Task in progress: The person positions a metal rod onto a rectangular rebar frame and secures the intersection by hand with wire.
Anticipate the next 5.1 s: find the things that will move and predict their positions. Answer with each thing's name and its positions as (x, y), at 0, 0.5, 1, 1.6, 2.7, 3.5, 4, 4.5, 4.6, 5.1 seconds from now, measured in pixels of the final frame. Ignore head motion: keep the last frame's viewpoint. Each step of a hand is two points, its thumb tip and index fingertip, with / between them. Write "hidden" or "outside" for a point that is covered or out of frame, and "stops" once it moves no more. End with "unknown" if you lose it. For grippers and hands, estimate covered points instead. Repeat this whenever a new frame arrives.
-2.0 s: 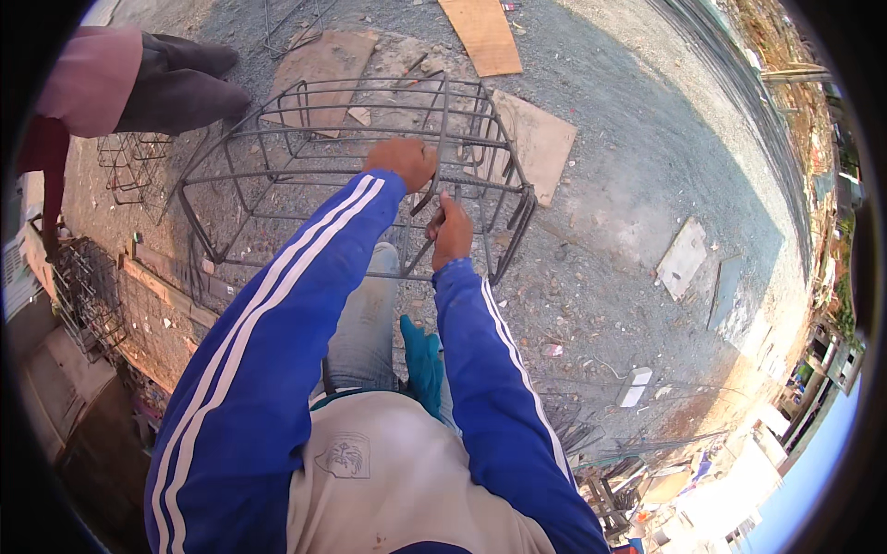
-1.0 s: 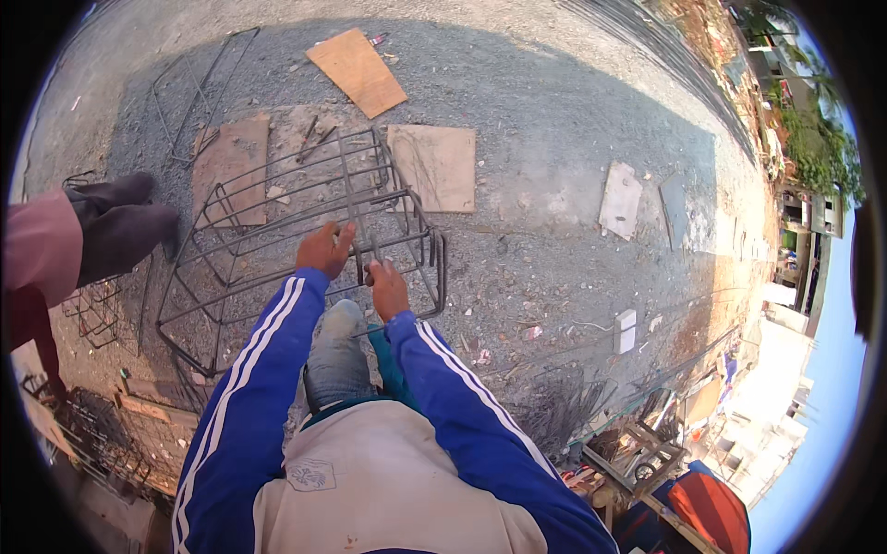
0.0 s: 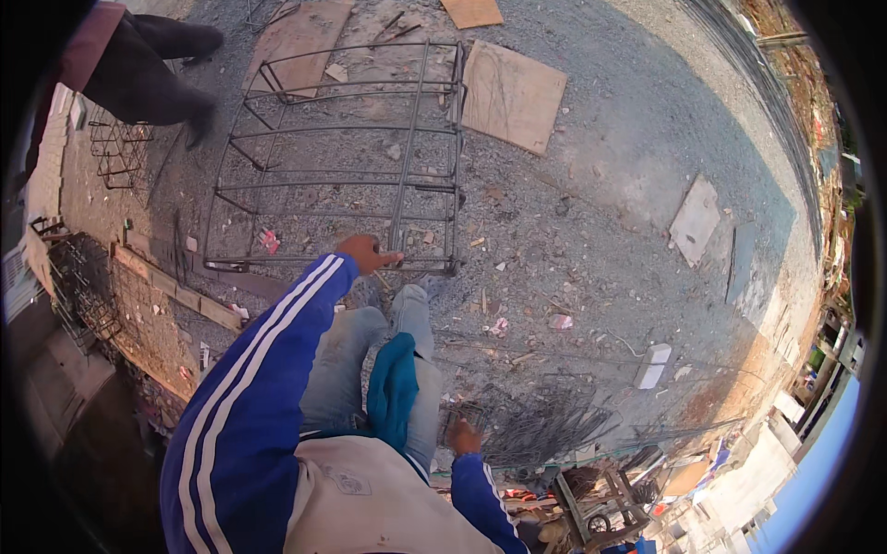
rectangular rebar cage: (340, 159) (353, 172) stops
left hand: (401, 259)/(372, 257) (382, 291)/(368, 279) (265, 300)/(259, 294) (403, 373)/(391, 365) (465, 138)/(454, 152) outside outside outside outside outside
right hand: (456, 422)/(453, 422) (441, 427)/(436, 429) (538, 438)/(540, 417) outside (672, 70)/(671, 79) outside outside outside outside outside

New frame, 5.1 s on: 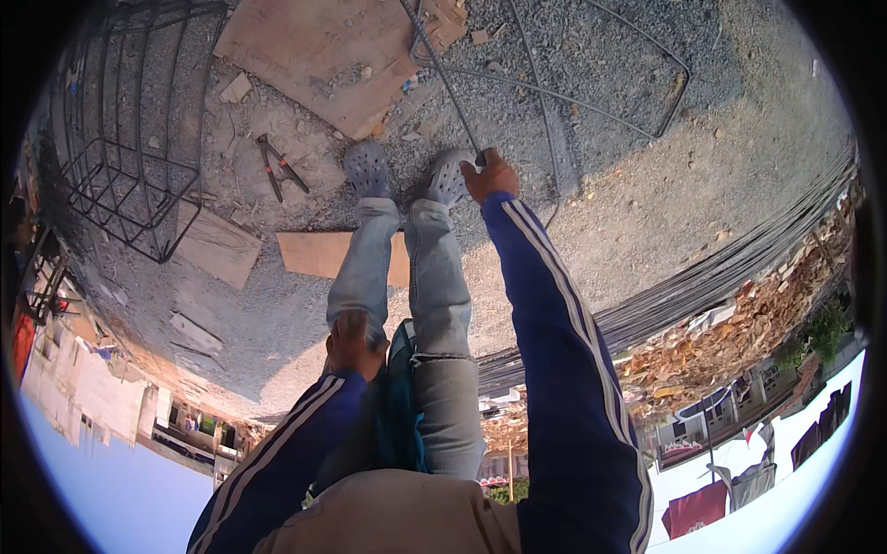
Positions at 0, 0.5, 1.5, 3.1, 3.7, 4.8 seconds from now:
rectangular rebar loop: (492, 83) (534, 220) outside outside (319, 485) (167, 503)
rectangular rebar loop: (561, 55) (561, 55) (631, 104) (397, 132) (259, 107) (272, 116)
left hand: (384, 344)/(365, 314) (340, 328)/(325, 309) (301, 401)/(305, 356) (253, 340)/(282, 318) (273, 385)/(296, 359) (148, 501)/(147, 445)
right hand: (464, 163)/(486, 161) (561, 227)/(549, 257) outside outside (352, 480)/(411, 480) outside

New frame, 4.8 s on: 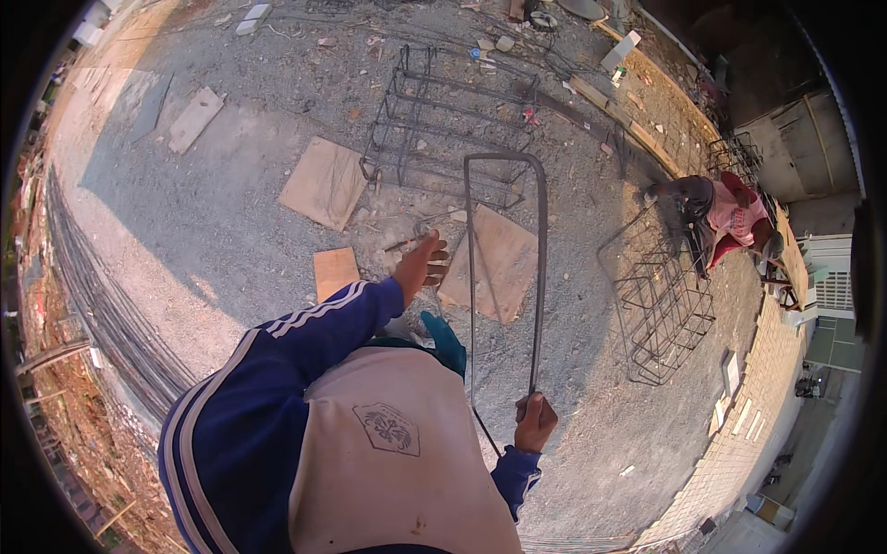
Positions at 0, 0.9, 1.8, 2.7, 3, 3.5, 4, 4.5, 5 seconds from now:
rectangular rebar loop: (503, 298) (680, 387) (736, 190) (684, 30) (647, 8) outside outside outside outside
left hand: (433, 230)/(447, 246) (527, 306)/(516, 312) (625, 227)/(608, 246) (601, 1)/(589, 5) (574, 1)/(560, 10) outside outside outside outside
right hand: (539, 393)/(520, 408) (628, 475)/(601, 466) (760, 269)/(738, 272) (714, 81)/(702, 90) (679, 27)/(673, 41) outside outside outside outside

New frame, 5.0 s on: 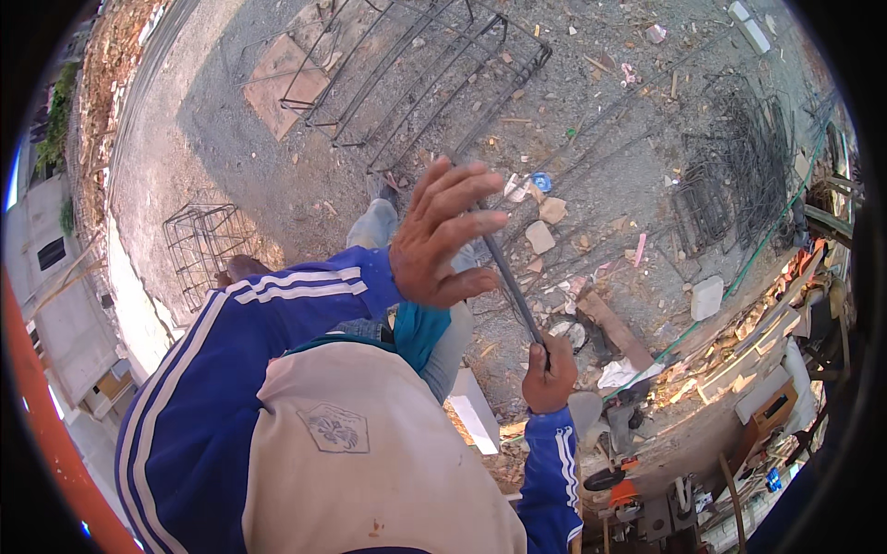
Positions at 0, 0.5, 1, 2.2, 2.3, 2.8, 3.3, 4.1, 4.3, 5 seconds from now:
rectangular rebar loop: (510, 284) (528, 240) (526, 216) (508, 189) (520, 201) (510, 193) (507, 198) (485, 173) (478, 158) (468, 143)
left hand: (490, 272)/(505, 217) (469, 145)/(470, 153) (463, 189)/(465, 204) (474, 121)/(471, 114) (483, 123)/(483, 117) (477, 142)/(479, 145) (472, 146)/(466, 161) (446, 128)/(444, 144) (433, 118)/(431, 132) (435, 74)/(440, 69)
right hand: (537, 344)/(540, 336) (601, 277)/(598, 281) (568, 189)/(580, 201) (537, 187)/(540, 206) (546, 199)/(545, 217) (563, 199)/(564, 214) (568, 193)/(571, 211) (539, 156)/(549, 174) (518, 129)/(534, 145) (550, 153)/(563, 149)

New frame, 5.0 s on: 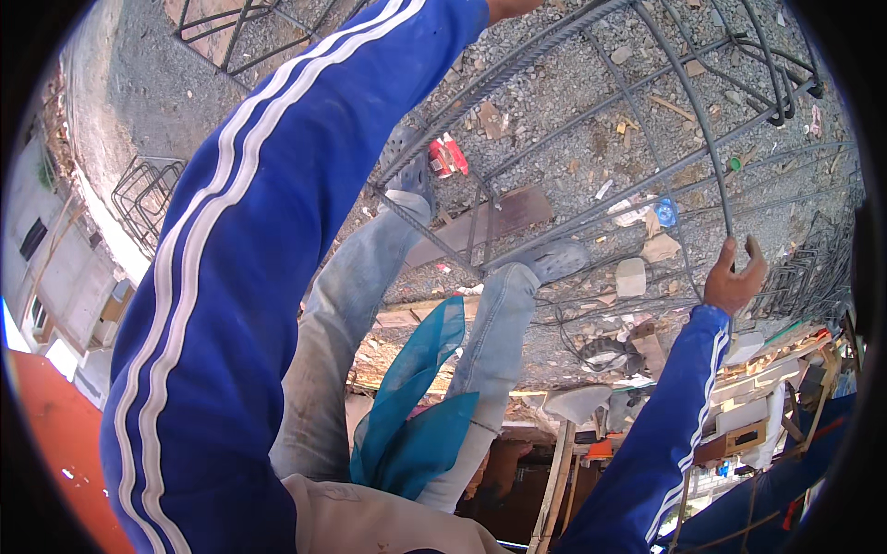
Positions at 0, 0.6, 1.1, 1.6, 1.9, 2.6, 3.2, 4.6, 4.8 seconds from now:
rectangular rebar loop: (610, 152) (618, 192) (626, 177) (620, 195) (621, 166) (541, 89) (533, 78) (580, 103) (585, 98)
left hand: outside (541, 23)/(537, 40) (541, 14)/(527, 42) (563, 53)/(577, 91) (575, 62)/(578, 84) outside/(476, 2) outside outside outside
right hand: (732, 241)/(747, 240) (733, 298)/(735, 304) (715, 214)/(757, 201) (667, 69)/(679, 89) (731, 102)/(714, 123) outside outside (727, 320)/(714, 319) (713, 307)/(688, 295)

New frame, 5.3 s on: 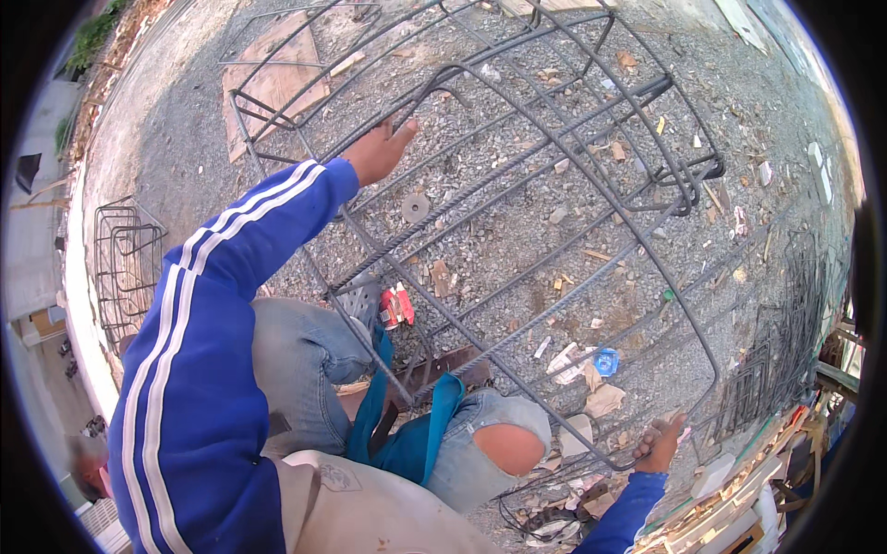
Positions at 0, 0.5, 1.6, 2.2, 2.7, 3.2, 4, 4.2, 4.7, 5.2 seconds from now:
rectangular rebar loop: (534, 256) (553, 250) (523, 207) (515, 190) (523, 177) (522, 198) (506, 173) (500, 172) (464, 133) (459, 123)
left hand: (411, 125)/(389, 114) (416, 110)/(398, 103) (370, 91)/(368, 83) (365, 82)/(362, 111) (371, 85)/(365, 116) (364, 78)/(355, 104) (336, 79)/(327, 93) (330, 97)/(314, 91) (313, 49)/(311, 75) (313, 47)/(305, 78)
right hand: (686, 416)/(655, 424) (709, 386)/(682, 392) (693, 344)/(661, 346) (694, 332)/(664, 327) (718, 313)/(691, 322) (700, 345)/(673, 355) (688, 316)/(659, 328) (687, 315)/(657, 328) (663, 273)/(628, 283) (677, 247)/(646, 257)

